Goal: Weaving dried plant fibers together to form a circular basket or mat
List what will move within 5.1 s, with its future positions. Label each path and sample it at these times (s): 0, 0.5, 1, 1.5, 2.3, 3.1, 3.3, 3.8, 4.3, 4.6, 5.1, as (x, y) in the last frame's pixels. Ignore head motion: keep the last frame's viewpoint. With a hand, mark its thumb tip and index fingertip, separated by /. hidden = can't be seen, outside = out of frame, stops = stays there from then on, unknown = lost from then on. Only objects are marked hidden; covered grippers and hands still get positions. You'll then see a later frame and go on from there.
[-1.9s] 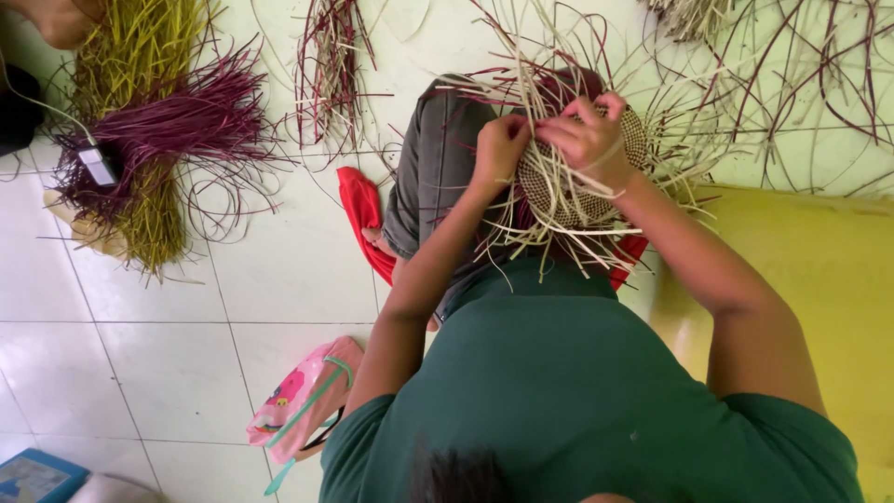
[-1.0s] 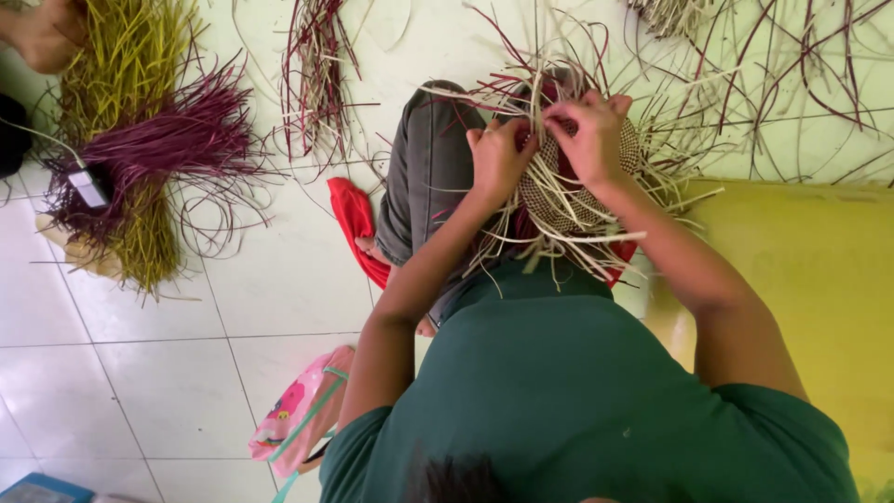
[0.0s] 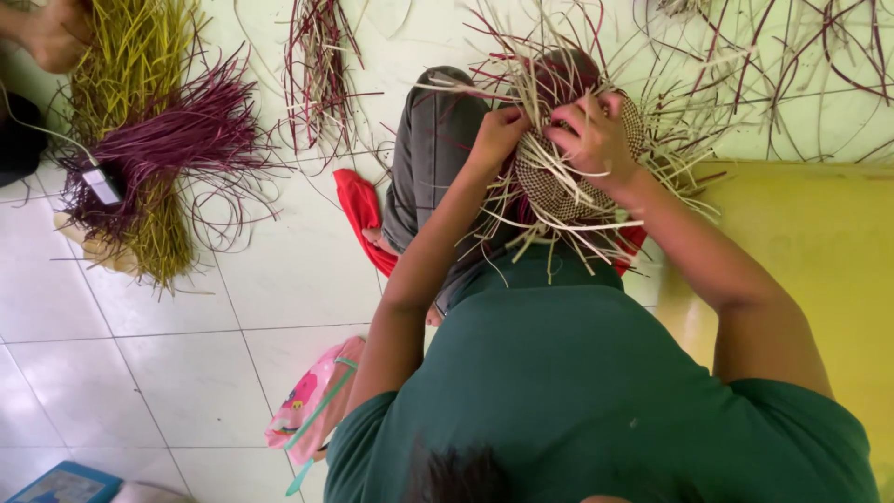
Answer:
right hand: (543, 124)/(546, 123) (548, 126)/(549, 113) (546, 115)/(553, 112) (534, 135)/(543, 129) (578, 158)/(548, 162) (549, 118)/(543, 109) (538, 124)/(542, 110) (555, 113)/(554, 105) stops

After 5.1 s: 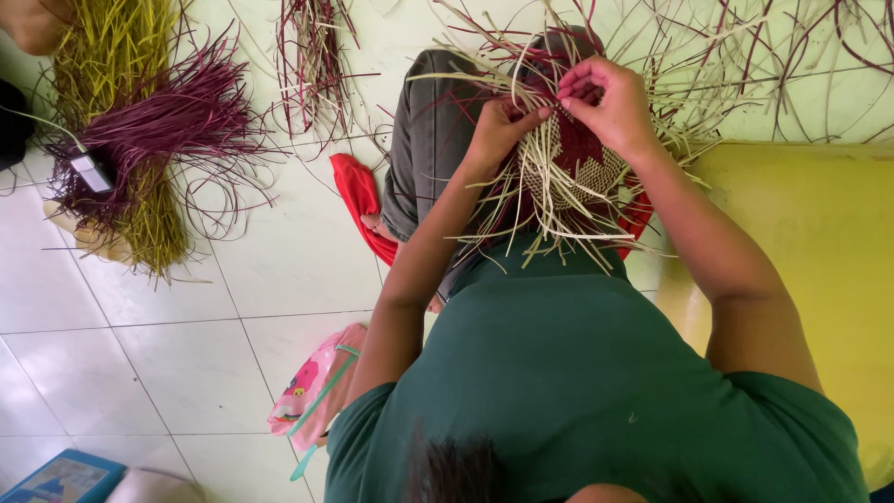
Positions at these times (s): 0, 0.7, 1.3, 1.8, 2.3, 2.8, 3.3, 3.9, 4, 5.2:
right hand: (568, 104)/(564, 90) (562, 109)/(563, 97) (563, 106)/(559, 101) (563, 105)/(559, 98) (563, 104)/(560, 97) (555, 111)/(555, 103) (573, 100)/(580, 79) (582, 79)/(593, 57) (577, 90)/(573, 77) (545, 122)/(548, 118)

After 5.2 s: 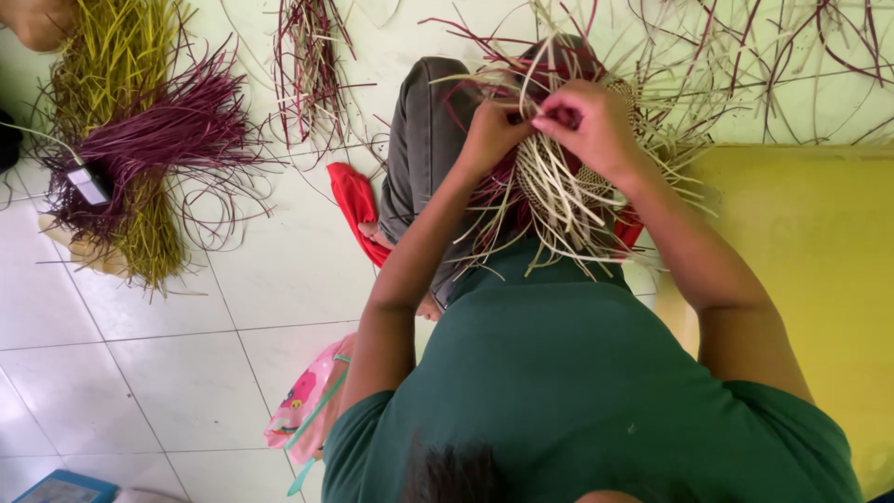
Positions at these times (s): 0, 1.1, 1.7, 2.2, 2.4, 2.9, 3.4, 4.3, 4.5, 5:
left hand: (546, 122)/(548, 114) (547, 115)/(549, 110) (557, 114)/(555, 109) (555, 112)/(551, 105) (549, 118)/(535, 115) (554, 113)/(550, 110) (554, 110)/(537, 131) (548, 110)/(546, 113) (552, 108)/(555, 114) (533, 90)/(540, 79)
right hand: (538, 124)/(541, 120) (556, 111)/(557, 105) (565, 118)/(570, 109) (568, 109)/(567, 102) (564, 114)/(556, 98) (570, 111)/(560, 94) (566, 118)/(564, 103) (555, 128)/(563, 110) (561, 126)/(564, 110) (546, 104)/(558, 90)

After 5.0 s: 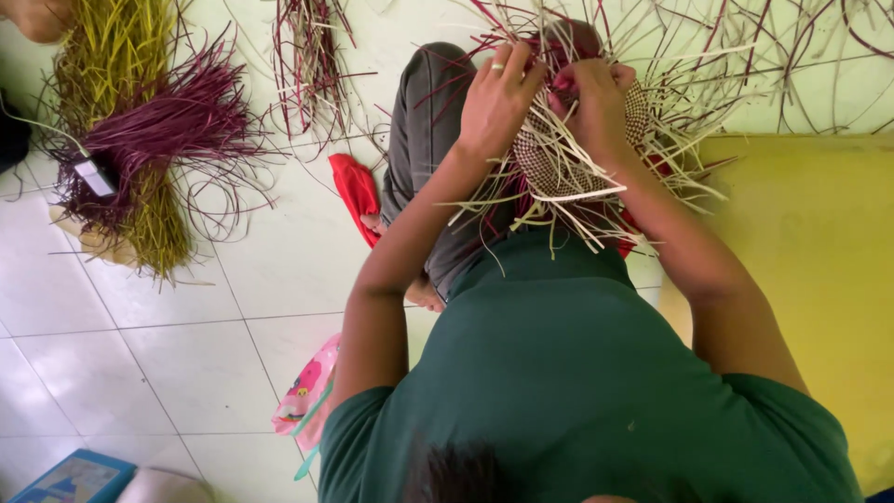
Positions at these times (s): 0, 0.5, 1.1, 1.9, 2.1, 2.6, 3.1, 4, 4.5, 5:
round cream and maroon woven basket with loose fiber ends: (580, 134) (584, 132) (585, 130) (587, 136) (586, 136) (579, 138) (572, 148) (569, 148) (571, 148) (577, 155)
left hand: (534, 78)/(541, 66) (515, 81)/(520, 70) (525, 73)/(544, 54) (558, 110)/(500, 102) (542, 93)/(511, 72) (528, 108)/(511, 128) (534, 117)/(521, 124) (538, 117)/(535, 115) (541, 115)/(542, 109) (549, 125)/(542, 121)
right hand: (546, 92)/(560, 78) (557, 92)/(564, 85) (546, 150)/(532, 141) (537, 166)/(525, 159) (532, 169)/(523, 156) (528, 171)/(520, 161) (547, 119)/(544, 109) (545, 115)/(553, 106) (553, 120)/(562, 115) (563, 94)/(554, 100)

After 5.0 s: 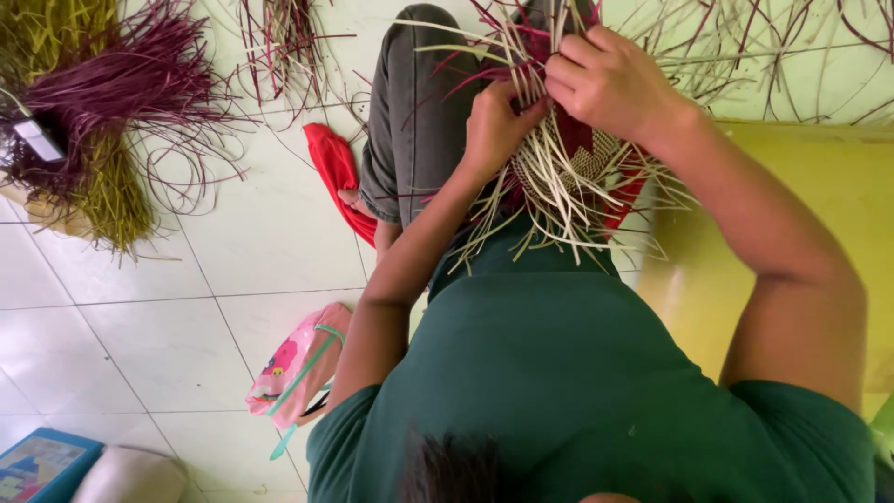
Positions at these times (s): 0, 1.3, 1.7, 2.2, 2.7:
left hand: (543, 103)/(536, 98) (550, 103)/(546, 96) (556, 102)/(555, 94) (543, 101)/(539, 106) (557, 110)/(532, 112)
right hand: (562, 70)/(552, 77) (572, 102)/(615, 77) (566, 94)/(573, 92) (523, 105)/(522, 101) (493, 72)/(500, 81)

